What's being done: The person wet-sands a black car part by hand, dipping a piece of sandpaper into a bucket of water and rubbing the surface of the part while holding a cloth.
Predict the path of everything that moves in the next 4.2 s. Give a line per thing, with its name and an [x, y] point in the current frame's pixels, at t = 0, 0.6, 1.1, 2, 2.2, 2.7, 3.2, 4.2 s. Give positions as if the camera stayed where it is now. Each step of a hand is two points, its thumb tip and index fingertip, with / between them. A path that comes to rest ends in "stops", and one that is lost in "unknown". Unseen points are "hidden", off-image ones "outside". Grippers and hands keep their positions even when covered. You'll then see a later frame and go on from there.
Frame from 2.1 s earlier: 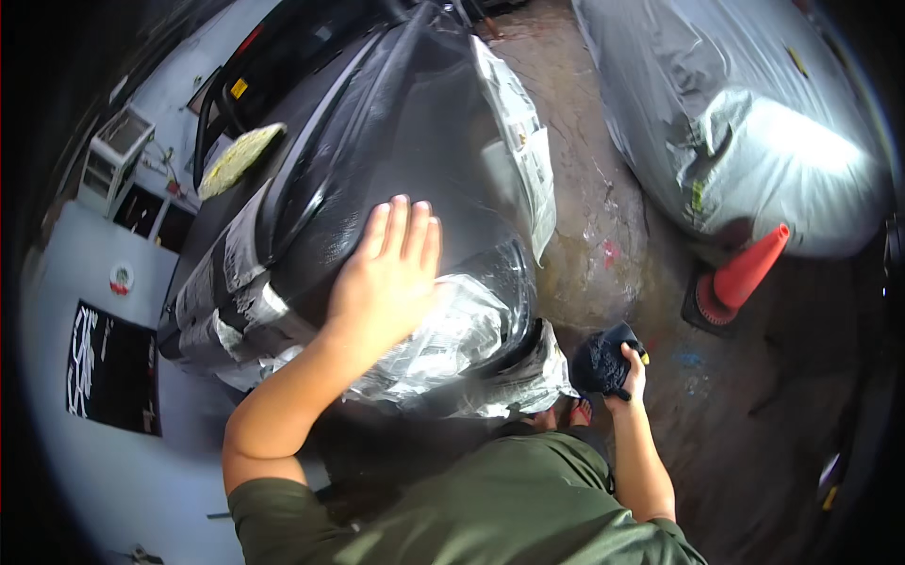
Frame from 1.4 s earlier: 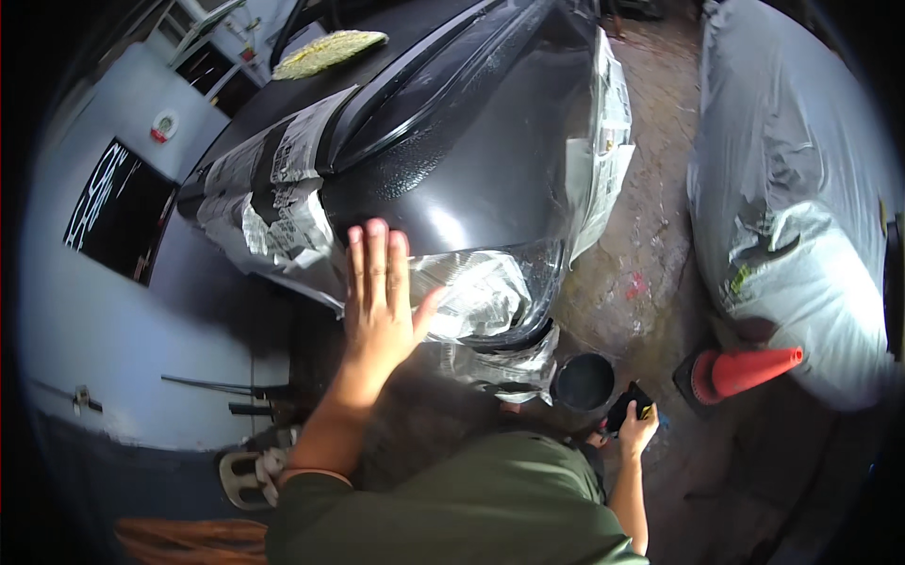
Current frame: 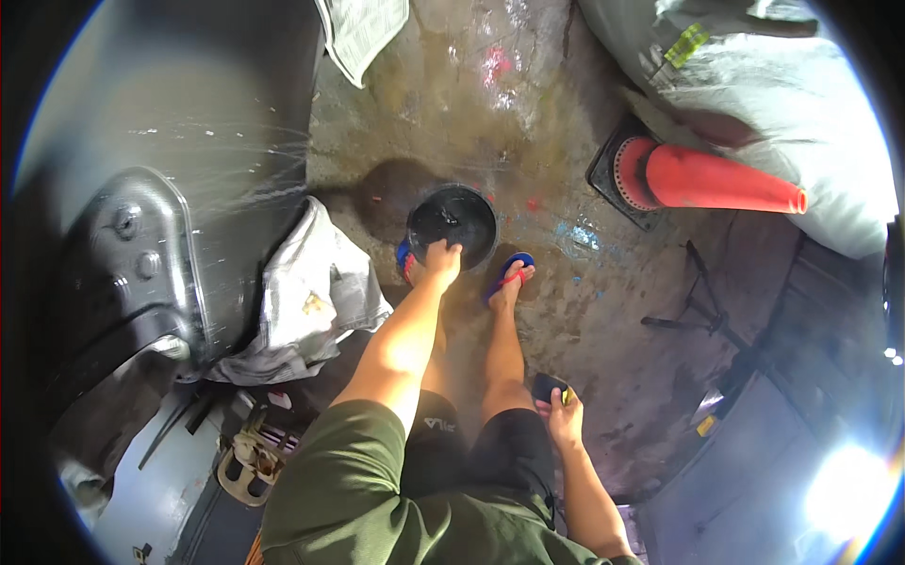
dark fluffy cloth: hidden [463, 278] [155, 538] hidden hidden hidden hidden hidden
sandpaper on yellow sanding pad: [550, 390] [575, 336] [613, 230] hidden hidden hidden hidden hidden
left hand: [456, 246]/[450, 247] [413, 273]/[428, 263] unknown
right hand: [557, 384]/[552, 383] [504, 256]/[483, 247] [638, 240]/[648, 192] unknown

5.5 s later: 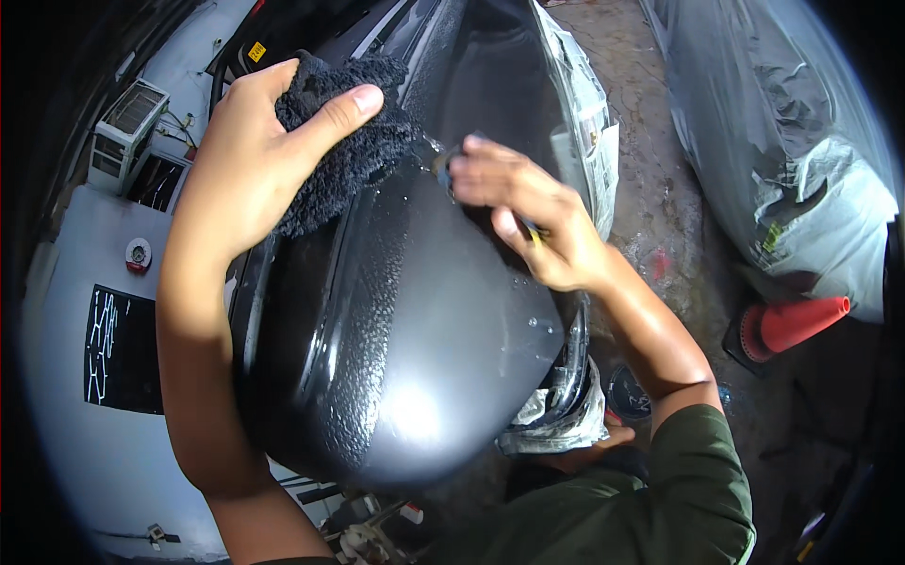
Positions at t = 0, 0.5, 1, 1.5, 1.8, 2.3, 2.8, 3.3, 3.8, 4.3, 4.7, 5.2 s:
dark fluffy cloth: [344, 141] [348, 147] [351, 149] [355, 149] [357, 145] stops
sandpaper on yellow sanding pad: [484, 198] [481, 242] [454, 286] [452, 239] [448, 259] [478, 216] [477, 242] [467, 223] [456, 235] [459, 257] [471, 213] [470, 267]
left hand: [378, 99]/[328, 115] [379, 108]/[343, 115] [373, 100]/[333, 105] [383, 100]/[345, 104] [376, 112]/[342, 115] [387, 112]/[329, 116] [399, 109]/[331, 112] [398, 111]/[337, 122] [389, 105]/[362, 108] [382, 113]/[349, 111] [388, 113]/[355, 113] [389, 110]/[365, 114]
right hand: [488, 227]/[459, 205] [462, 262]/[473, 244] [470, 305]/[449, 301] [462, 267]/[448, 256] [469, 296]/[450, 290] [483, 240]/[456, 225] [473, 273]/[452, 259] [472, 243]/[451, 230] [478, 249]/[448, 233] [480, 263]/[449, 249] [477, 230]/[449, 205] [477, 287]/[447, 264]

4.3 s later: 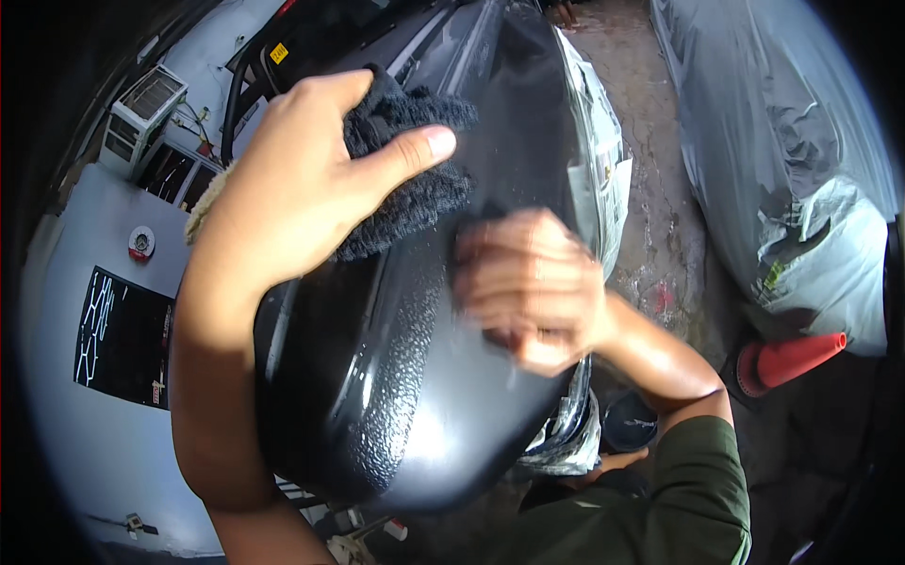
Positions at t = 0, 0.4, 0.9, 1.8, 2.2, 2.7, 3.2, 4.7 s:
dark fluffy cloth: [403, 167] [404, 166] [404, 171] [401, 186] [403, 178] [403, 173] [398, 167] [419, 170]
sandpaper on yellow sanding pad: [488, 290] [501, 247] [497, 300] [478, 365] [468, 384] [456, 411] [460, 419] [524, 186]
left hand: [427, 140]/[390, 132] [435, 142]/[397, 135] [438, 139]/[407, 138] [499, 150]/[416, 127] [481, 148]/[414, 125] [451, 148]/[401, 123] [419, 145]/[383, 137] [474, 153]/[384, 82]
right hand: [507, 296]/[479, 282] [505, 264]/[481, 237] [503, 320]/[476, 296] [492, 383]/[467, 354] [491, 423]/[459, 401] [491, 423]/[469, 400] [502, 400]/[484, 394] [497, 260]/[519, 186]

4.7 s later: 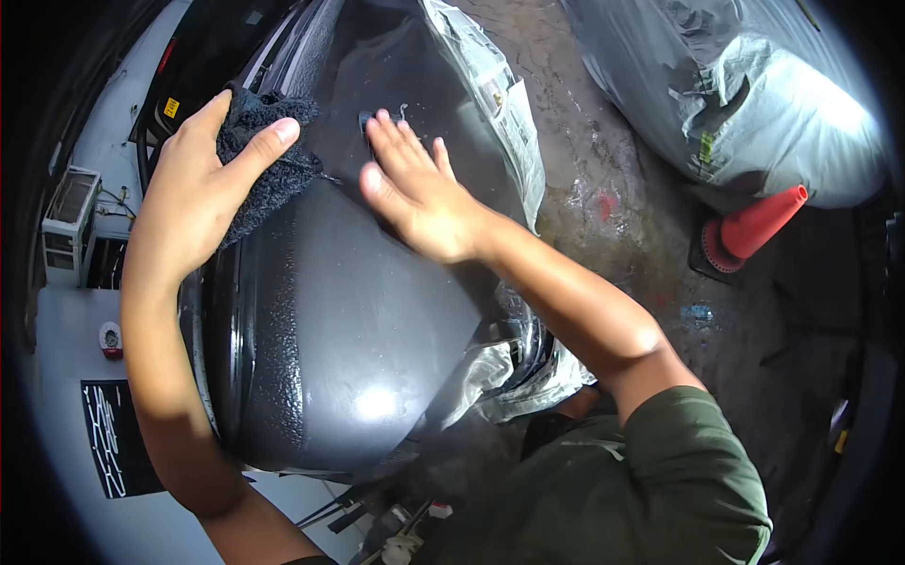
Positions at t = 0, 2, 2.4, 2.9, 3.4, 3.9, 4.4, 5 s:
dark fluffy cloth: [269, 158] [264, 160] [281, 144] [286, 140] [278, 145] [271, 114] [283, 142] [278, 136]
sandpaper on yellow sanding pad: [372, 133] hidden [359, 119] [369, 271] hidden hidden hidden [394, 164]
left hand: [295, 124]/[227, 101] [299, 192]/[222, 121] [296, 158]/[236, 100] [303, 163]/[245, 105] [278, 133]/[226, 92] [274, 117]/[240, 101] [273, 122]/[229, 91] [270, 114]/[249, 102]
right hand: [361, 206]/[376, 136] [343, 251]/[334, 131] [357, 186]/[364, 119] [373, 312]/[348, 181] [339, 200]/[355, 115] [342, 241]/[347, 132] [379, 348]/[339, 192] [373, 343]/[342, 194]

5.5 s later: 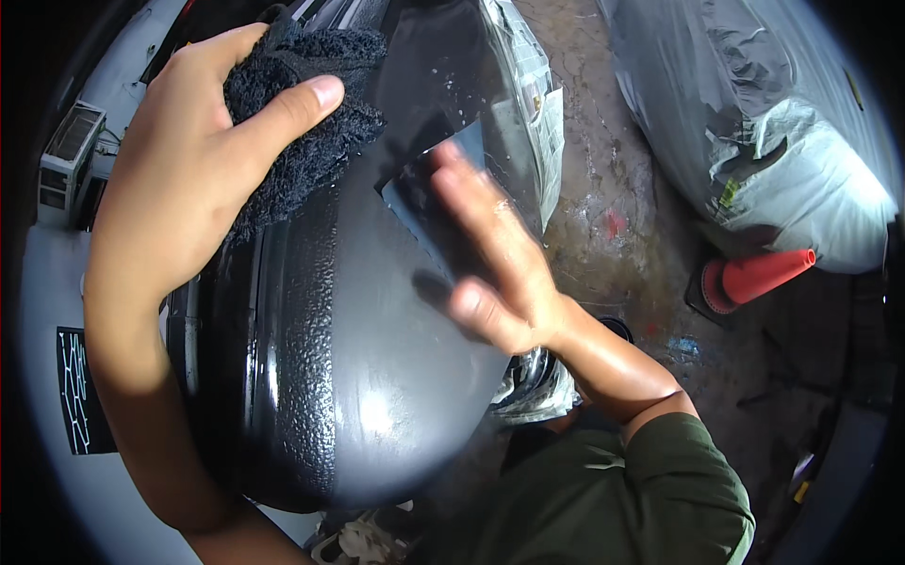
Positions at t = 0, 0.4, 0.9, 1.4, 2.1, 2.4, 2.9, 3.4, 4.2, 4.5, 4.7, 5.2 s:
dark fluffy cloth: [303, 116] [302, 120] [301, 120] [299, 122] [300, 126] [298, 128] [298, 128] [310, 82] [316, 122] [304, 94] [286, 91] [327, 87]
sandpaper on yellow sanding pad: [441, 202] [491, 189] [505, 244] [431, 321] [463, 322] [459, 326] [465, 329] [568, 277] [406, 229] [436, 301] hidden hidden
left hand: [326, 90]/[301, 66] [311, 99]/[278, 67] [336, 104]/[281, 49] [326, 106]/[282, 57] [324, 110]/[242, 48] [312, 111]/[229, 45] [319, 105]/[242, 47] [338, 122]/[288, 56] [349, 123]/[286, 44] [319, 89]/[251, 25] [305, 70]/outside [331, 146]/[285, 34]
right hand: [451, 312]/[440, 171] [494, 196]/[504, 148] [516, 272]/[516, 224] [443, 445]/[387, 363] [482, 363]/[483, 337] [474, 379]/[461, 350] [474, 380]/[475, 357] [556, 270]/[561, 245] [423, 356]/[405, 239] [413, 392]/[393, 266] [383, 182]/[400, 104] [416, 350]/[400, 230]

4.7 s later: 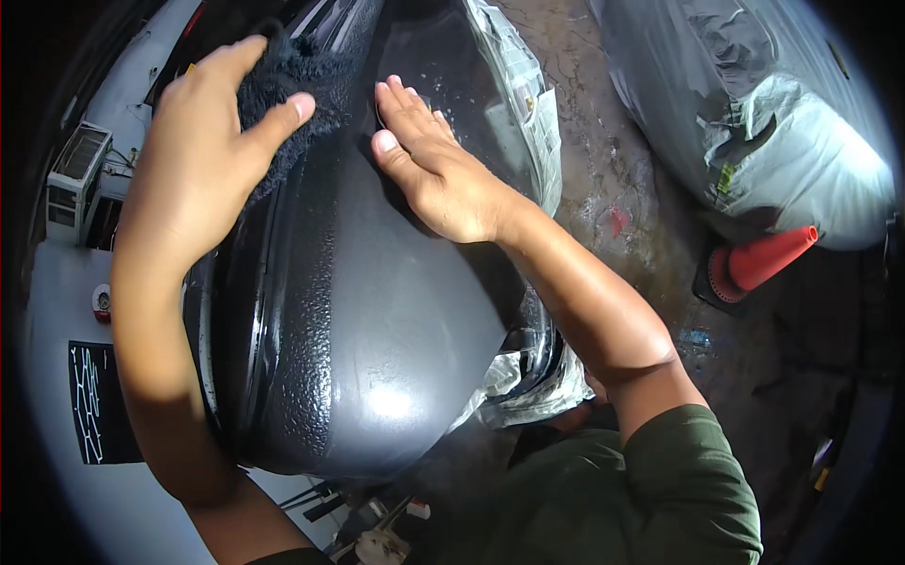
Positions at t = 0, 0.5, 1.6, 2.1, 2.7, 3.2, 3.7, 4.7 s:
dark fluffy cloth: [293, 96] [327, 94] [324, 93] [334, 90] [343, 77] [322, 46] [323, 51] [335, 94]
left hand: [308, 77]/[251, 15] [333, 144]/[288, 50] [338, 115]/[288, 24] [351, 127]/[297, 35] [362, 112]/[292, 44] [348, 63]/[288, 0] [350, 70]/[314, 17] [421, 71]/[347, 5]
right hand: [379, 170]/[392, 107] [413, 322]/[396, 215] [411, 250]/[414, 158] [436, 286]/[411, 194] [410, 247]/[391, 162] [396, 316]/[363, 211] [398, 137]/[403, 92] [415, 255]/[393, 164]

